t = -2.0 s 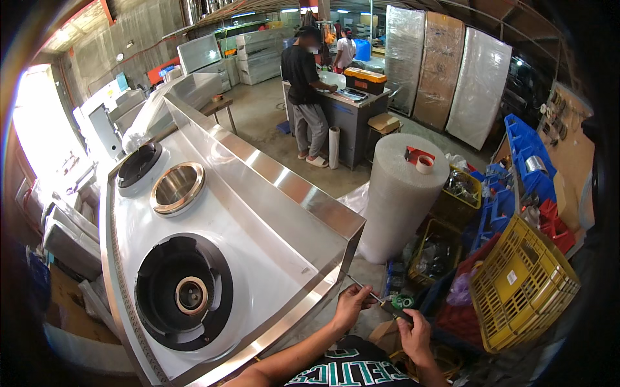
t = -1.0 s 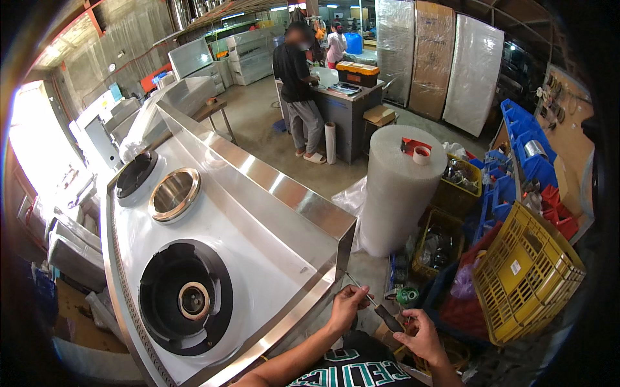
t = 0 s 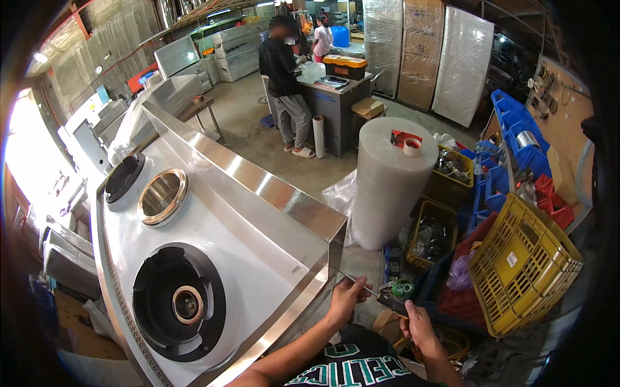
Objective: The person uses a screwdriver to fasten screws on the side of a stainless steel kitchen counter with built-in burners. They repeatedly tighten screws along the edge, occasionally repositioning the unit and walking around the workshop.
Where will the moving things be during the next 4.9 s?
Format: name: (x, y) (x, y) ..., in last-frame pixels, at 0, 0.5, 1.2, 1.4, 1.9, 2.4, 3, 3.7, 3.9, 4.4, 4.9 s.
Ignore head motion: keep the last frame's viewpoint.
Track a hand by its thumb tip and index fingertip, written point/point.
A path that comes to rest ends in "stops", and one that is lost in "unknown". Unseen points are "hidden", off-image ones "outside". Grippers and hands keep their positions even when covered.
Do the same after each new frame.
black and yellow screwdriver: (377, 296) (380, 293) (375, 296) (376, 295) (377, 293) (377, 293) (376, 294) (383, 321) (413, 273) (402, 137) (373, 141)
left hand: (363, 278)/(365, 281) (358, 278)/(361, 282) (356, 278)/(361, 281) (354, 277)/(361, 281) (349, 273)/(358, 279) (350, 272)/(357, 277) (346, 276)/(354, 279) (372, 311)/(373, 307) (367, 319)/(366, 312) (377, 245)/(372, 244) (345, 198)/(341, 202)
right hand: (409, 301)/(400, 318) (400, 309)/(405, 308) (410, 298)/(396, 307) (405, 308)/(405, 304) (402, 300)/(403, 301) (400, 302)/(400, 301) (391, 302)/(393, 298) (384, 330)/(387, 324) (404, 284)/(401, 288) (393, 147)/(391, 149) (372, 149)/(371, 150)

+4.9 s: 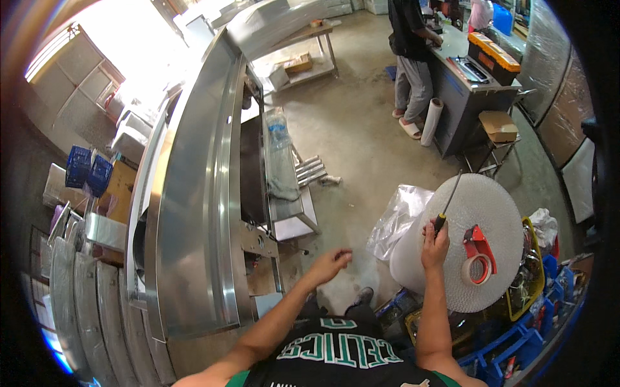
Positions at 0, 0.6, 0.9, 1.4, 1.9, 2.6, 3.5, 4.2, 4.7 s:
black and yellow screwdriver: (444, 213) (446, 211) (437, 182) (413, 139) (426, 126) (487, 141) (533, 143) (540, 102) (506, 55)
clear plastic bag with blue label: (277, 129) (277, 129) (277, 129) (273, 137) (345, 114) (469, 65) (480, 63) stops
left hand: (350, 257)/(349, 253) (328, 196)/(325, 195) (289, 147)/(282, 141) (274, 146)/(268, 140) (334, 121)/(334, 112) (457, 55)/(464, 55) (519, 68)/(517, 63) (519, 64)/(519, 58) (514, 58)/(511, 47)
right hand: (431, 224)/(432, 221) (436, 223)/(438, 220) (425, 182)/(429, 181) (405, 144)/(405, 148) (418, 129)/(419, 131) (479, 137)/(479, 140) (528, 142)/(527, 143) (538, 103)/(537, 104) (509, 61)/(508, 56)

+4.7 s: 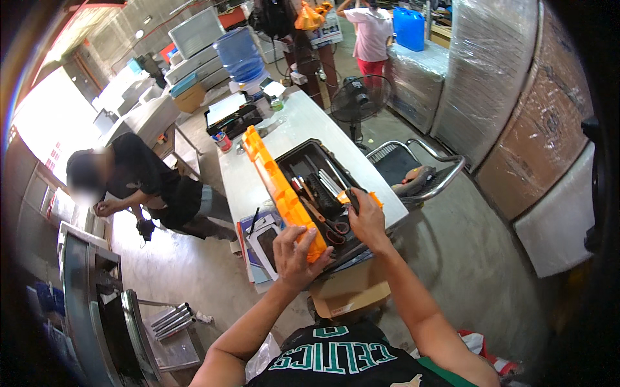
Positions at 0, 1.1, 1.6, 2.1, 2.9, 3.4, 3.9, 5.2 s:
black toolbox with orange lid: (308, 198) (323, 184) (323, 184) (323, 184) (323, 184) hidden hidden hidden
grey rag: (144, 367) (144, 367) (144, 367) (144, 367) (144, 367) (144, 367) (144, 367) outside
left hand: (329, 249)/(315, 230) (387, 250)/(386, 219) (296, 341)/(292, 338) (285, 369)/(283, 368) (241, 355)/(244, 355) (214, 363)/(217, 366) (150, 356)/(147, 360) outside
right hand: (352, 208)/(355, 190) (378, 307)/(380, 308) (366, 301)/(368, 302) (351, 310)/(355, 311) (298, 305)/(307, 304) (239, 277)/(243, 277) (218, 292)/(222, 291) (170, 301)/(174, 300)

